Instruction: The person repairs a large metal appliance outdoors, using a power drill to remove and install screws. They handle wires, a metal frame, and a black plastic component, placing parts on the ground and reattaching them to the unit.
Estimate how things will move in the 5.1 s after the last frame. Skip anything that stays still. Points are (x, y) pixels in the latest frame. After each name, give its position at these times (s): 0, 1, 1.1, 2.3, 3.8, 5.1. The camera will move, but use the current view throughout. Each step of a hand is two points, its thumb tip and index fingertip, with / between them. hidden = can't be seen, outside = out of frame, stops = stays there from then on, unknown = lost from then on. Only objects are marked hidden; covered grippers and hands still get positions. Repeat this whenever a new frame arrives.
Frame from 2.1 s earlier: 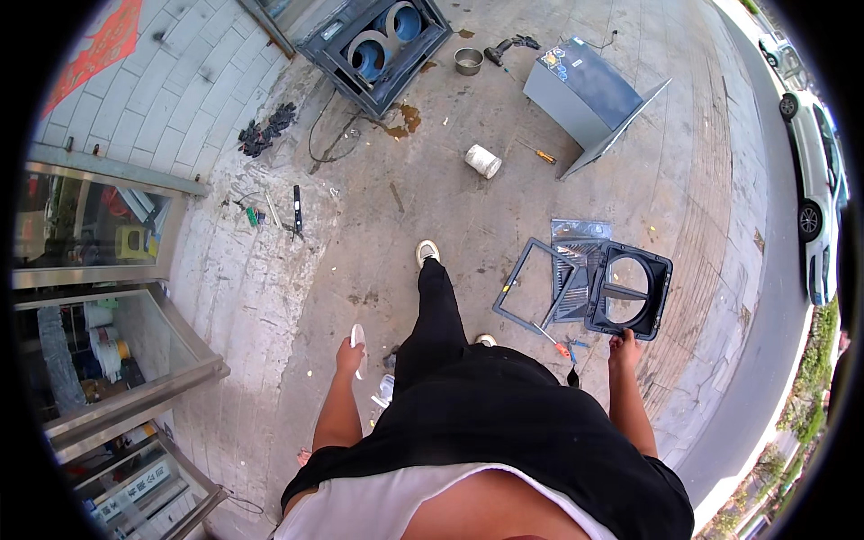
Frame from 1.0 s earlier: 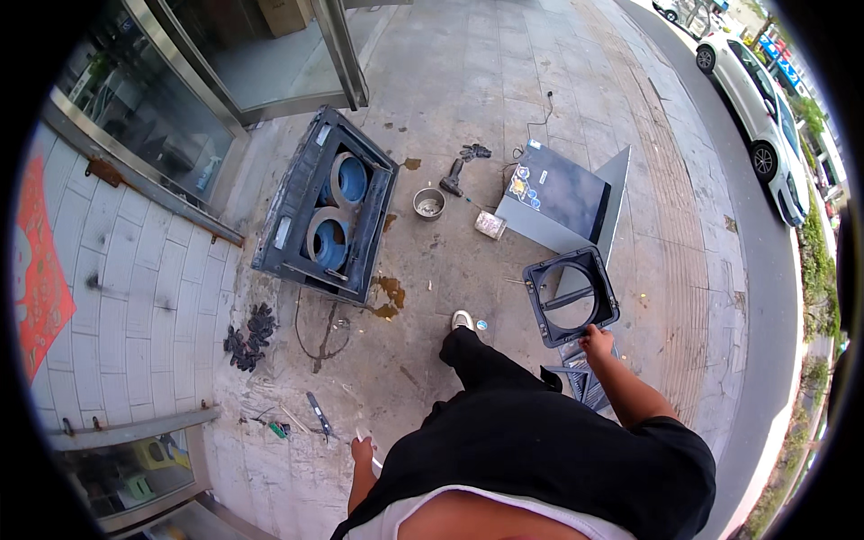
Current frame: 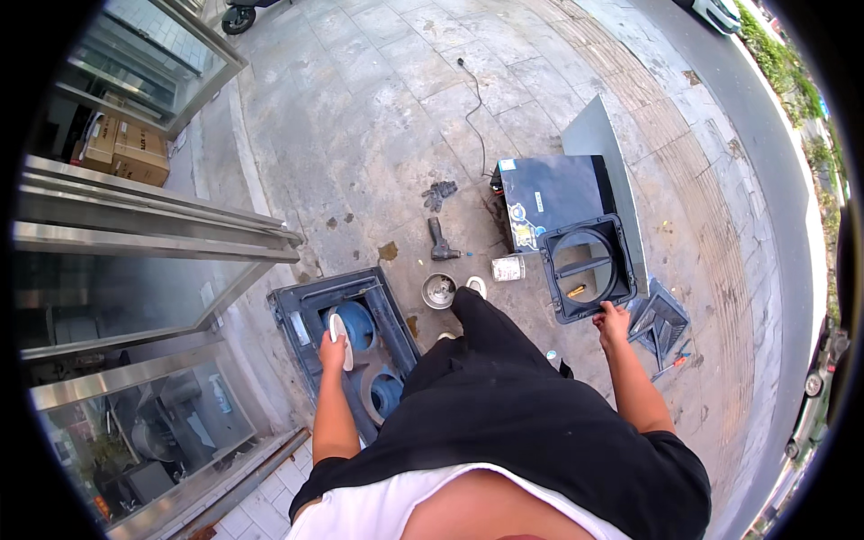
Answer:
black plastic vent outlet: (587, 269) (528, 174) (521, 174) (467, 209) (493, 227) hidden
white tape roll: (340, 342) (363, 42) (367, 41) (475, 158) (469, 164) (469, 164)
left hand: (344, 336)/(337, 331) (363, 48)/(363, 48) (365, 44)/(365, 44) (461, 161)/(472, 167) (492, 209)/(487, 213) (460, 181)/(459, 183)
right hand: (605, 302)/(609, 308) (501, 189)/(496, 196) (495, 187)/(489, 194) (453, 218)/(449, 219) (488, 230)/(488, 233) (520, 221)/(518, 222)

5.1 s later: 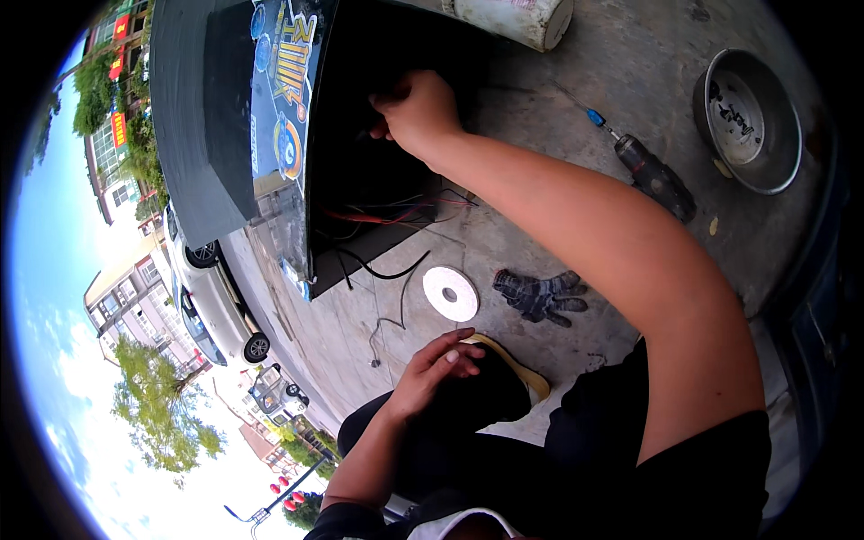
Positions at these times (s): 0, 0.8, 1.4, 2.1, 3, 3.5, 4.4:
right hand: (373, 101)/(390, 98) (366, 97)/(384, 104) (367, 98)/(386, 102) (373, 125)/(389, 128) (368, 116)/(384, 117) (377, 123)/(393, 126) (433, 128)/(441, 133)

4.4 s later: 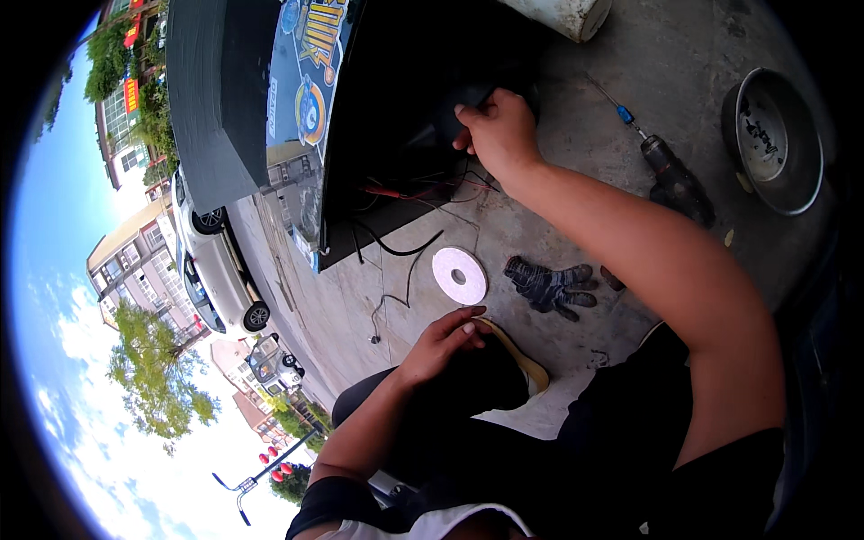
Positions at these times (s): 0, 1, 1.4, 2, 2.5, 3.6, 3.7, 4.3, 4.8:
black plastic vent outlet: (466, 115) (485, 102) (506, 124) (724, 281) (560, 266) (404, 286) stops
cordless power drill: (678, 186) (678, 186) (678, 186) (678, 186) (678, 186) (677, 200) (682, 202) (698, 300) (702, 252)
left hand: (472, 327)/(483, 311) (472, 342)/(487, 319) (485, 341)/(500, 318) (506, 330)/(519, 302) (494, 313)/(501, 294) (490, 310)/(502, 289) (521, 301)/(532, 273) (644, 176)/(675, 193) (695, 182)/(682, 175)
right hand: (458, 109)/(466, 115) (482, 108)/(493, 118) (503, 149)/(512, 157) (700, 350)/(717, 353) (585, 360)/(586, 355) (649, 219)/(659, 228) (656, 227)/(662, 227) (637, 293)/(655, 252) (660, 276)/(671, 246)

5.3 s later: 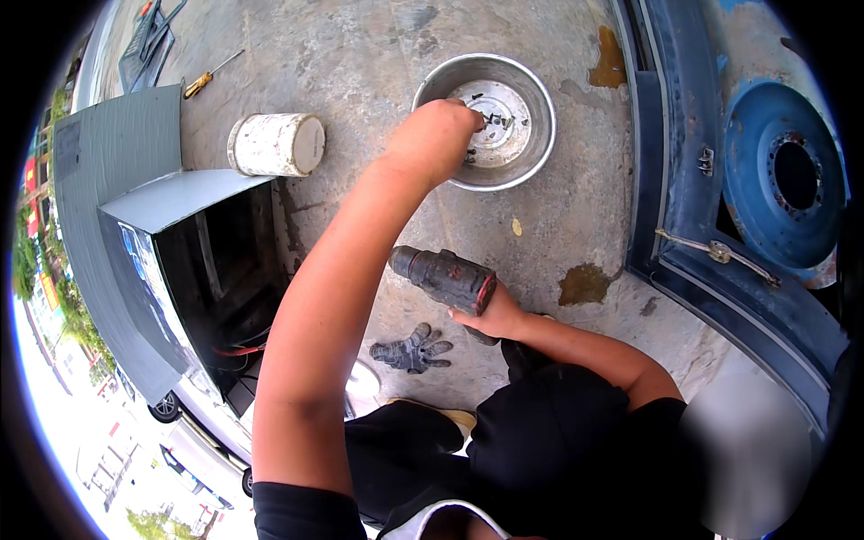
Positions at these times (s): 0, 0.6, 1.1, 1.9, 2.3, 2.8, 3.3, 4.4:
cordless power drill: (451, 279) (457, 284) (462, 282) (450, 277) (435, 272) (424, 270) (441, 239) (350, 297)
small dark screw: hidden hidden hidden (389, 141) (252, 275) (244, 278) (241, 199) (239, 219)
left hand: (456, 135)/(472, 126) (485, 128)/(504, 116) (482, 128)/(493, 127) (384, 168)/(386, 146) (244, 281)/(242, 268) (237, 286)/(233, 271) (244, 247)/(261, 234) (191, 229)/(192, 204)
right hand: (451, 314)/(449, 284) (448, 319)/(447, 294) (451, 317)/(451, 292) (465, 310)/(460, 294) (464, 304)/(451, 294) (459, 298)/(447, 290) (483, 282)/(458, 214) (372, 303)/(369, 292)

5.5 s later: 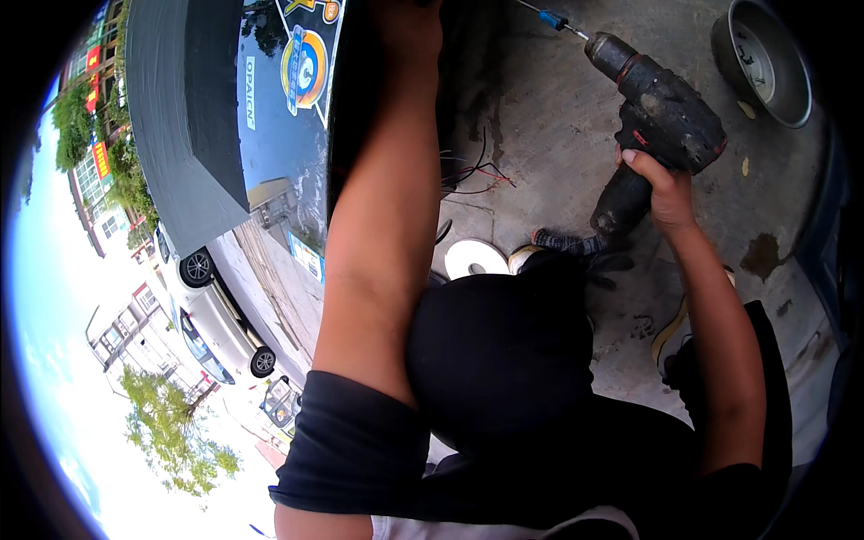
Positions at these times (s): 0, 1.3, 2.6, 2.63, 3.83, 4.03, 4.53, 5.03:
cordless power drill: (664, 116) (618, 67) (623, 28) (626, 30) (622, 30) (615, 53) stops
left hand: outside outside outside outside outside outside outside (434, 3)/(417, 4)
right hand: (632, 154)/(628, 143) (590, 98)/(588, 84) (603, 69)/(595, 63) (604, 70)/(595, 63) (612, 69)/(605, 51) (604, 85)/(597, 67) stops

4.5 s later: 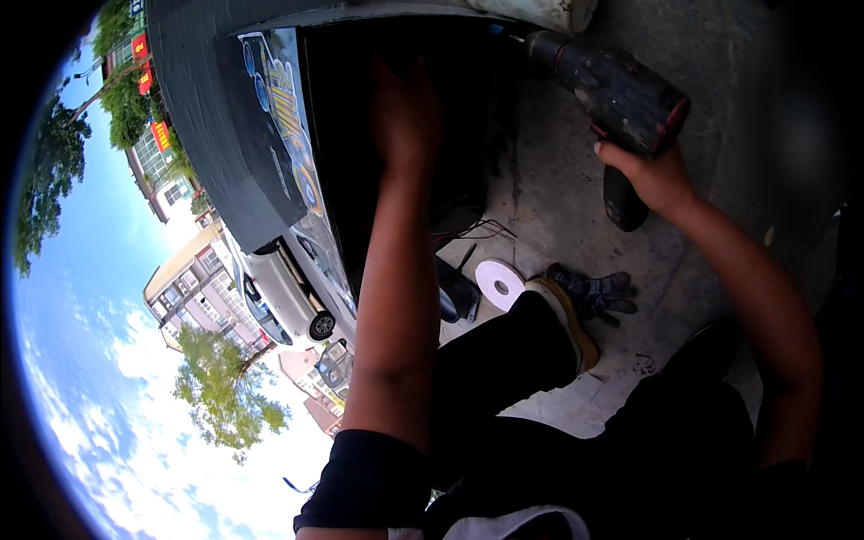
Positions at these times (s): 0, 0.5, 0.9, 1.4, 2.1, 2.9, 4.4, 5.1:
cordless power drill: (626, 100) (625, 101) (628, 101) (623, 100) (628, 97) (620, 88) (662, 125) (677, 126)
left hand: (421, 60)/(385, 52) (424, 62)/(413, 59) (387, 23)/(401, 27) (404, 31)/(385, 41) (406, 31)/(400, 35) (402, 32)/(413, 47) (525, 151)/(519, 141) (509, 82)/(504, 69)
right hand: (603, 146)/(601, 119) (604, 150)/(601, 122) (603, 148)/(600, 120) (600, 148)/(598, 118) (602, 146)/(600, 119) (602, 144)/(598, 115) (641, 176)/(638, 150) (655, 175)/(652, 150)

